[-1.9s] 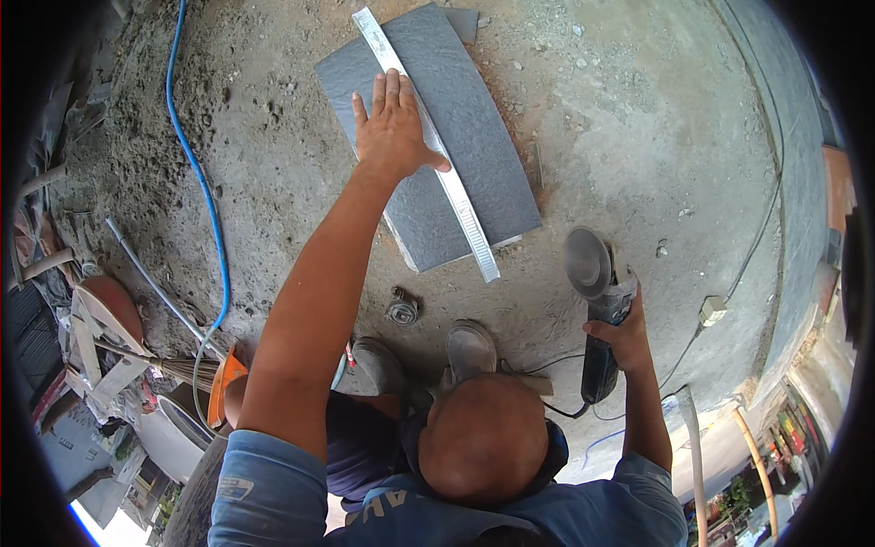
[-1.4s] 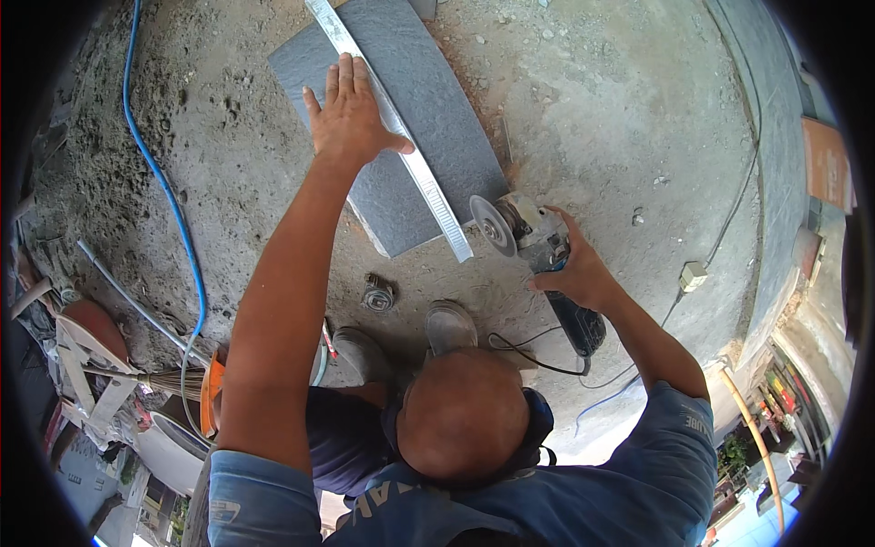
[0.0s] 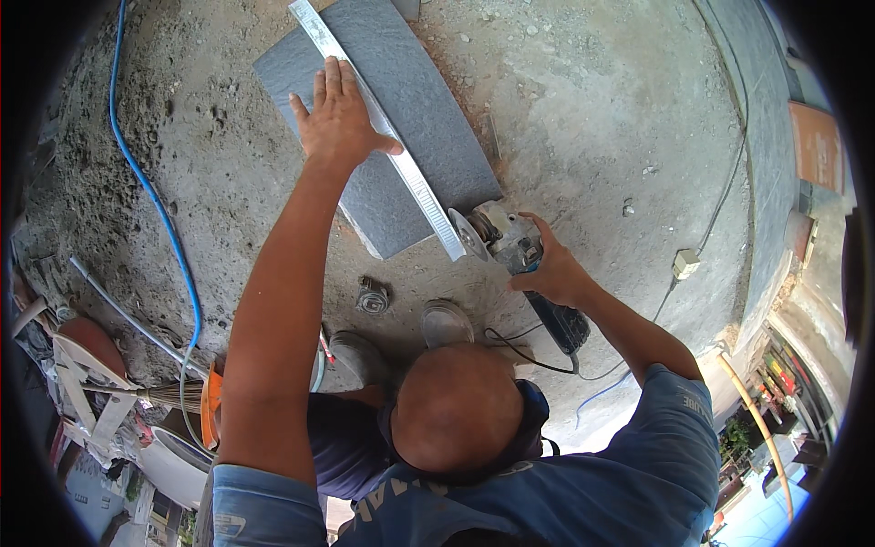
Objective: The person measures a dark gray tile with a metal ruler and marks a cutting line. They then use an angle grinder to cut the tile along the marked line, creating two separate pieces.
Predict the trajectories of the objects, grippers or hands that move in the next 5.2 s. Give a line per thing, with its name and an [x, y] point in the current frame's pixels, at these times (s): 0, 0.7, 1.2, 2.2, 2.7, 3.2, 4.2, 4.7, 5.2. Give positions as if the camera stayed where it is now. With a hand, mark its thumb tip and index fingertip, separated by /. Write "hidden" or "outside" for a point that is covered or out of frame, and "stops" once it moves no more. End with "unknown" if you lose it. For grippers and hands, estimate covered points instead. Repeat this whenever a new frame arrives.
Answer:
blue angle grinder: [526, 264] [524, 258] [515, 241] [493, 189] [479, 160] [461, 139] [434, 90] [421, 63] [406, 40]
right hand: [514, 286]/[527, 213] [510, 281]/[526, 208] [500, 263]/[522, 190] [473, 212]/[501, 145] [456, 182]/[492, 117] [441, 159]/[477, 95] [411, 111]/[453, 50] [394, 85]/[436, 28] [379, 61]/[420, 5]

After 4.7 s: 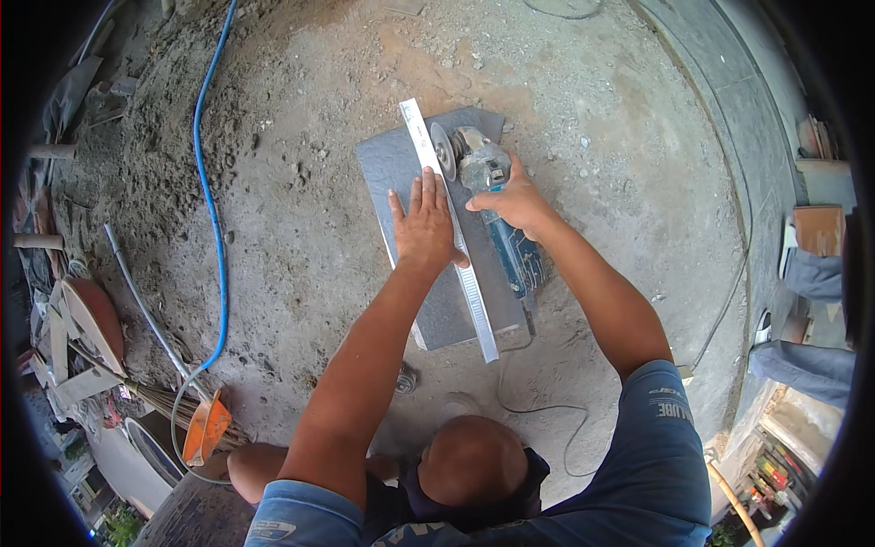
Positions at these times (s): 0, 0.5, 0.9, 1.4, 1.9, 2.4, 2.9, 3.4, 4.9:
blue angle grinder: [494, 189] [484, 164] [477, 146] [523, 153] [613, 378] [616, 416] [624, 422] [628, 446] [630, 435]
long metal ruler: [451, 228] [452, 228] [452, 228] [450, 229] [448, 230] [331, 253] [446, 240] [518, 231] [331, 258]
large dark gray tile: [446, 224] [446, 224] [446, 224] [446, 224] [446, 224] [446, 224] [446, 224] [449, 224] [457, 274]
right hand: [471, 205]/[509, 157] [462, 180]/[500, 132] [451, 159]/[494, 119] [498, 159]/[537, 122] [603, 379]/[631, 340] [606, 420]/[629, 392] [613, 425]/[633, 400] [623, 445]/[638, 428] [629, 436]/[645, 415]

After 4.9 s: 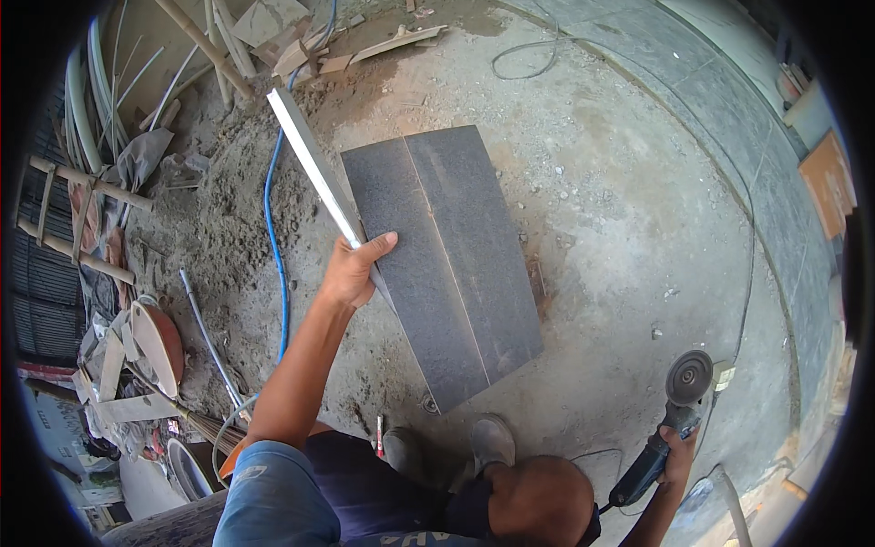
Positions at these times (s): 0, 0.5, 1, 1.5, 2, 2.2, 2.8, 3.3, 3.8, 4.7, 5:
long metal ruler: [358, 246] [385, 255] [398, 267] [393, 271] [393, 289] [416, 289] [453, 274] [457, 276] stops
large dark gray tile: [447, 260] [459, 275] [464, 272] stops
left hand: [395, 235]/[392, 219] [408, 244]/[409, 239] [412, 248]/[399, 258] [404, 241]/[398, 258] [394, 245]/[404, 245] [415, 252]/[417, 249] [451, 253]/[435, 254] [456, 252]/[439, 252] [459, 252]/[440, 251] stops

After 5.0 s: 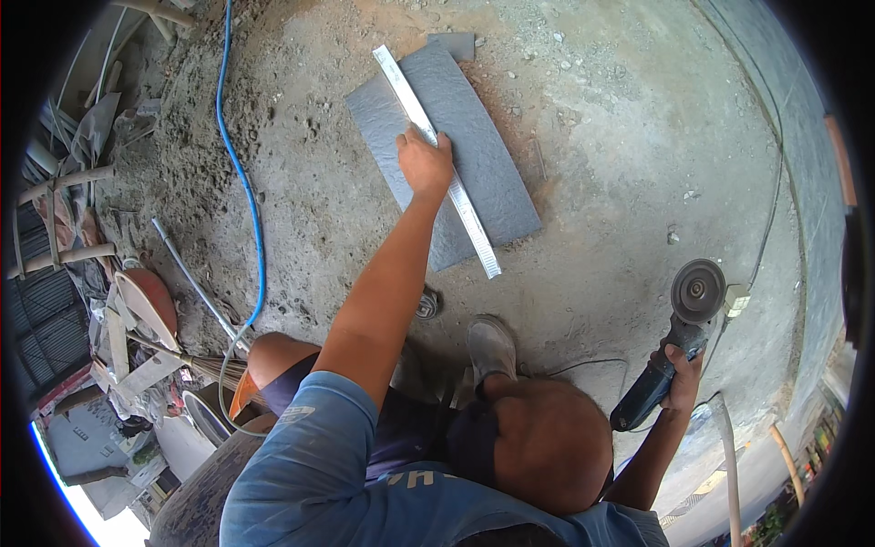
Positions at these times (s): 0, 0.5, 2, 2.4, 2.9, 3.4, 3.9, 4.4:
blue angle grinder: [677, 349] [675, 348] [675, 348] [675, 348] [676, 346] [676, 348] [679, 347] [654, 328]
right hand: [669, 345]/[684, 329] [668, 346]/[684, 328] [669, 344]/[680, 330] [669, 344]/[681, 329] [667, 346]/[682, 328] [669, 346]/[681, 330] [671, 346]/[687, 327] [648, 325]/[670, 306]

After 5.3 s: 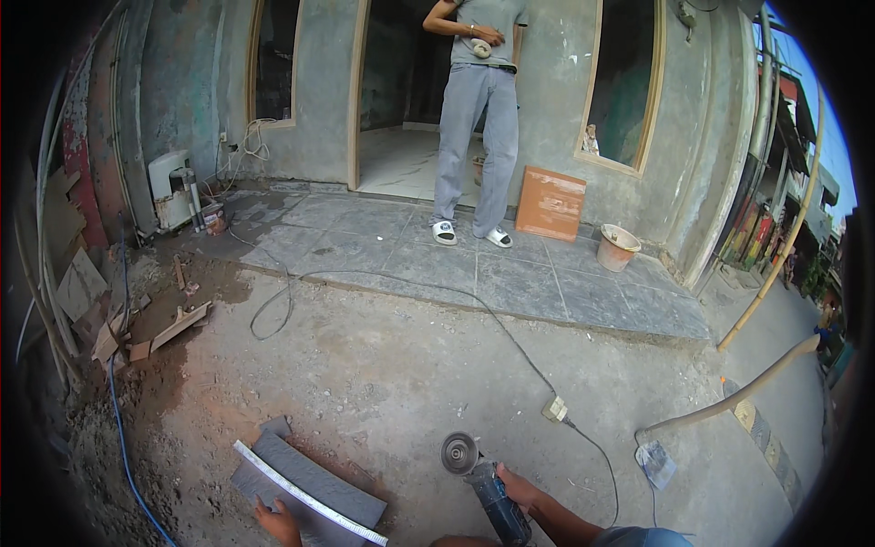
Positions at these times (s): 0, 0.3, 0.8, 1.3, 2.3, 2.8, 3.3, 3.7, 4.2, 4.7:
blue angle grinder: [485, 485] [490, 482] [490, 481] [486, 483] [463, 485] [448, 483] [458, 479] [470, 474] [454, 478] [454, 478]
left hand: [276, 501]/[255, 497] [276, 511]/[251, 507] [274, 519]/[252, 515] [283, 517]/[262, 514] [470, 527]/[460, 520] [488, 526]/[465, 519] [348, 514]/[337, 513] [323, 507]/[290, 487] [335, 514]/[289, 483] [337, 518]/[291, 486]
right hand: [498, 464]/[480, 477] [501, 464]/[486, 469] [503, 461]/[490, 467] [500, 463]/[487, 466] [471, 464]/[461, 472] [435, 493]/[439, 488] [453, 488]/[457, 477] [467, 484]/[478, 465] [461, 486]/[479, 463] [389, 546]/[392, 542]

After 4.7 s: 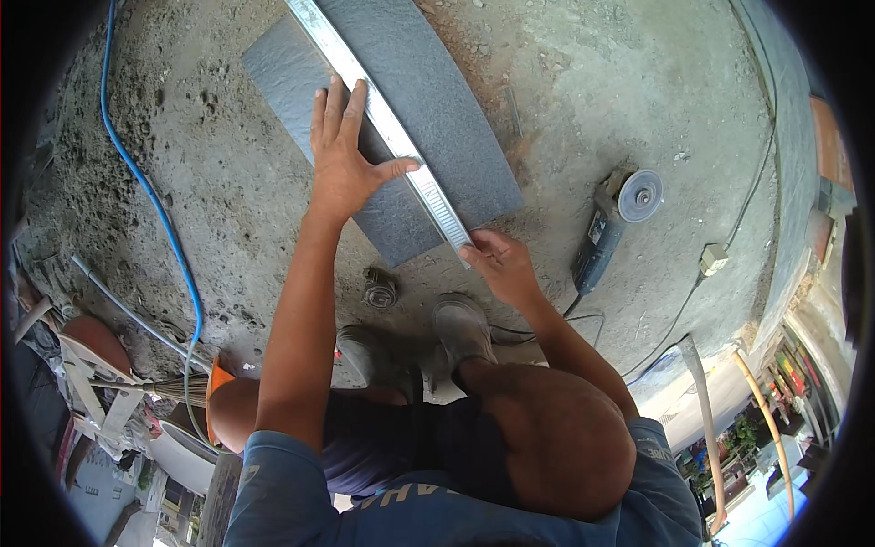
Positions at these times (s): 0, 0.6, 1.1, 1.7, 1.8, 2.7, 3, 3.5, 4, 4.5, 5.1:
blue angle grinder: [610, 226] [610, 226] [610, 226] [610, 226] [610, 226] [610, 226] [609, 222] [612, 220] [669, 276] [687, 291] [657, 284]
long metal ruler: [391, 130] [382, 118] [379, 110] [382, 114] [379, 119] [386, 126] [383, 126] [391, 117] stops
left hand: [418, 170]/[364, 82] [419, 177]/[359, 84] [422, 182]/[360, 86] [420, 177]/[362, 84] [414, 176]/[355, 84] [408, 166]/[357, 81] [400, 160]/[352, 80] [529, 256]/[508, 205] [605, 359]/[613, 281] [618, 368]/[625, 307] [601, 365]/[620, 313]
right hand: [460, 251]/[465, 237] [459, 253]/[460, 239] [461, 254]/[462, 240] [463, 251]/[462, 241] [457, 250]/[457, 238] [461, 249]/[463, 237] [572, 241]/[609, 241] [591, 227]/[614, 222] [676, 297]/[656, 257] [707, 325]/[679, 255] [682, 306]/[669, 264]

